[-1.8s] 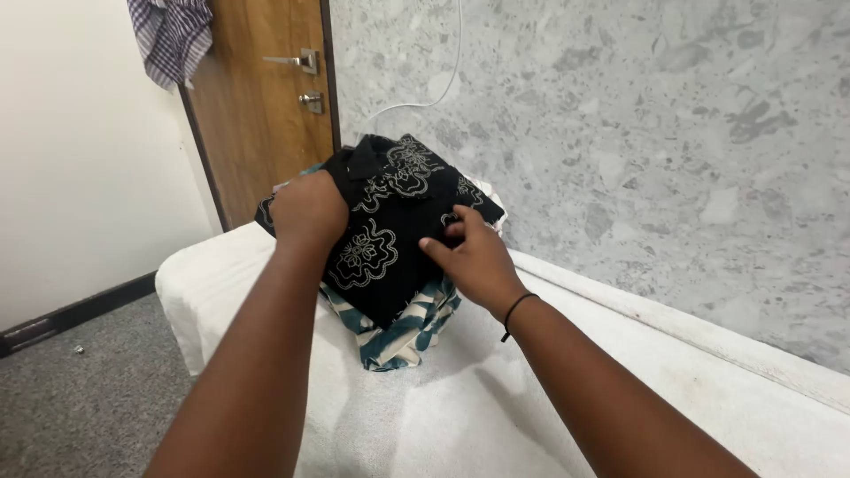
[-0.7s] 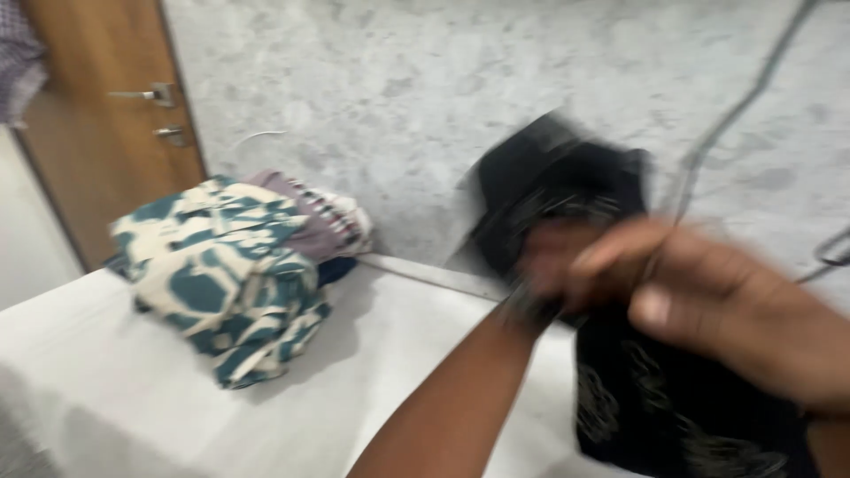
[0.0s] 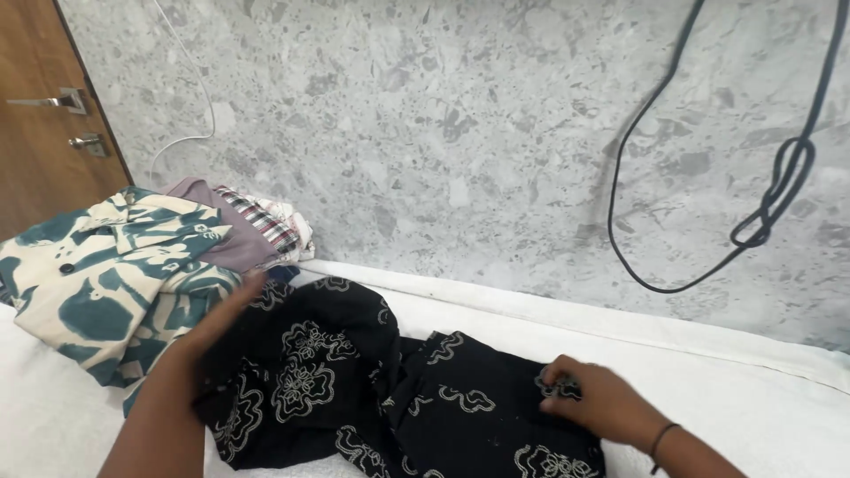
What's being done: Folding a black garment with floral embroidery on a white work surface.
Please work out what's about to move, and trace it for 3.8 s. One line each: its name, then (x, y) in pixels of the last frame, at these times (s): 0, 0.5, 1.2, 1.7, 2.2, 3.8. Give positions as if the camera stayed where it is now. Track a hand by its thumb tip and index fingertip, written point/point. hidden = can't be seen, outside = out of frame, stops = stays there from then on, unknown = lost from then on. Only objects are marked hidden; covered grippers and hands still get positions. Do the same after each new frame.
black shirt with floral embroidery: (396, 394) (506, 418) (515, 446) (536, 462) (544, 471) (552, 432)
left hand: (316, 315)/(302, 295) (358, 374)/(376, 352) (457, 408)/(474, 391) (442, 396)/(440, 376) (395, 393)/(395, 369) (362, 314)/(353, 305)
right hand: (545, 404)/(552, 390) (794, 447)/(803, 434) outside/(594, 459) unknown

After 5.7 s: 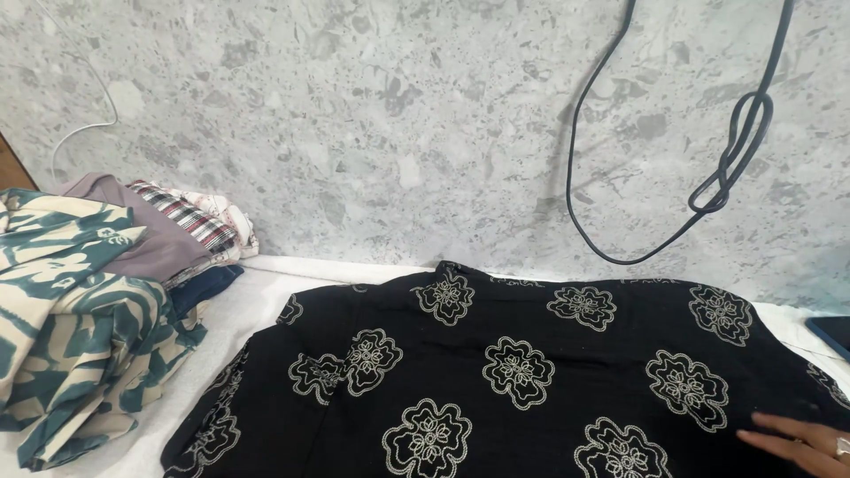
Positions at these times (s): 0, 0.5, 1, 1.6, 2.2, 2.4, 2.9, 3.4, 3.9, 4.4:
black shirt with floral embroidery: (511, 385) (513, 377) (516, 367) (520, 353) (515, 382) stops

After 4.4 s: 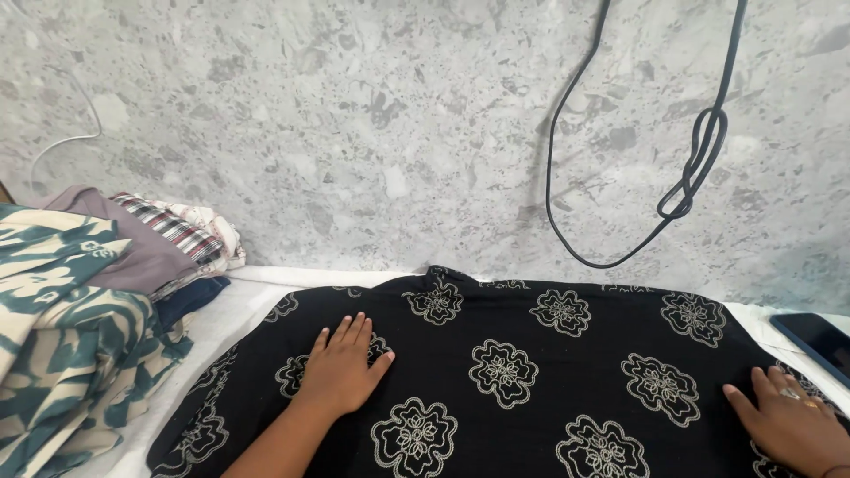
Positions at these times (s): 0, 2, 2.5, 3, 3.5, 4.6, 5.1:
left hand: (389, 356)/(364, 318) outside (493, 371)/(477, 331) (412, 337)/(385, 306) (499, 347)/(487, 310) (503, 358)/(496, 318) (441, 323)/(416, 293)
right hand: (736, 410)/(738, 380) (781, 472)/(773, 454) (520, 365)/(524, 329) (623, 352)/(638, 319) (505, 343)/(507, 312) (523, 348)/(525, 313) (593, 332)/(603, 306)

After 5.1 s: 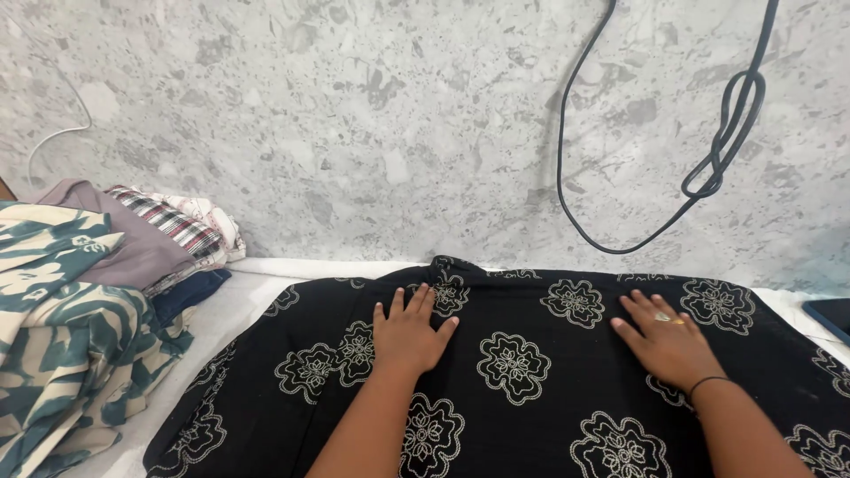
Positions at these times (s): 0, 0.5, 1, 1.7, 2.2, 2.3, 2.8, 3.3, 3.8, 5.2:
left hand: (453, 318)/(426, 286) (518, 358)/(507, 306) (493, 341)/(471, 301) (498, 346)/(483, 304) (473, 333)/(448, 294) (468, 330)/(442, 291) (472, 329)/(445, 284) (469, 332)/(447, 292) (502, 354)/(481, 297) (504, 352)/(475, 301)
right hand: (616, 325)/(626, 297) (541, 339)/(544, 300) (573, 339)/(579, 304) (577, 332)/(584, 294) (610, 332)/(623, 298) (623, 329)/(639, 296) (576, 329)/(585, 288) (614, 334)/(623, 300) (574, 331)/(592, 287) (556, 353)/(547, 314)

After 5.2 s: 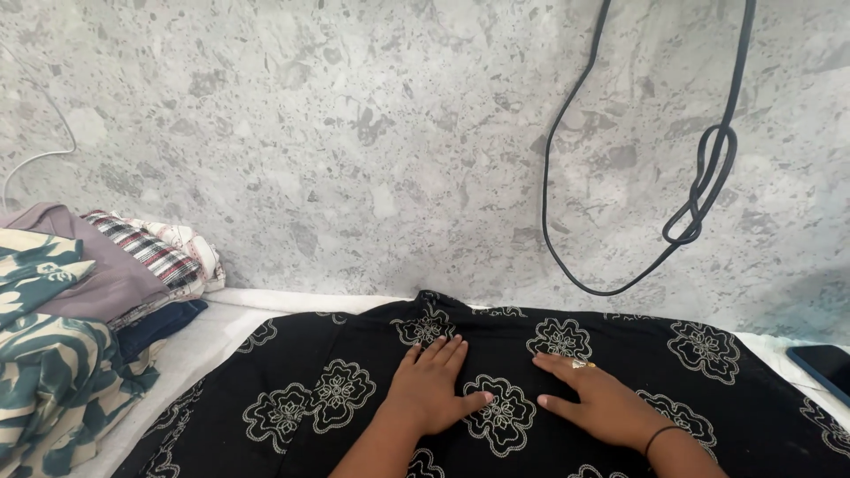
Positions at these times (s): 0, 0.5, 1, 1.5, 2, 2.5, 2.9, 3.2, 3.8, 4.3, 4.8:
left hand: (489, 397)/(461, 341) (478, 389)/(445, 333) (436, 357)/(393, 316) (490, 398)/(470, 347) (455, 367)/(435, 328) (489, 395)/(468, 346) (453, 368)/(429, 327) (505, 406)/(494, 354) (455, 373)/(435, 332) (440, 378)/(425, 337) (373, 347)/(339, 315)
right hand: (543, 399)/(534, 356) (582, 378)/(584, 344) (641, 362)/(666, 339) (546, 388)/(549, 348) (603, 365)/(623, 335) (564, 390)/(571, 349) (614, 372)/(631, 339) (536, 393)/(537, 349) (598, 375)/(613, 342) (569, 391)/(575, 351) (614, 371)/(629, 340)

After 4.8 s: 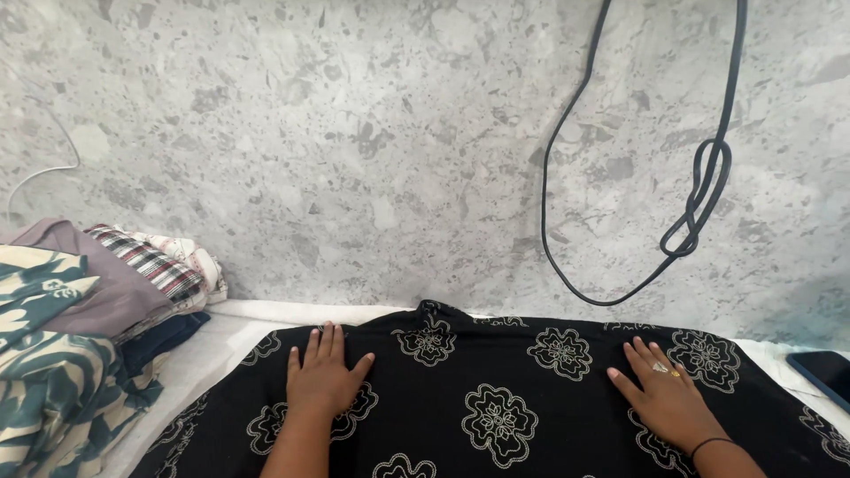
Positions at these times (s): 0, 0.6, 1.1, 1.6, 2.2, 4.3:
left hand: (372, 356)/(338, 324) (398, 364)/(369, 327) (398, 364)/(369, 328) (399, 362)/(370, 326) (406, 366)/(381, 322) unknown
right hand: (615, 378)/(630, 347) (624, 380)/(641, 347) (605, 377)/(616, 341) (606, 380)/(614, 349) (629, 361)/(649, 334) unknown

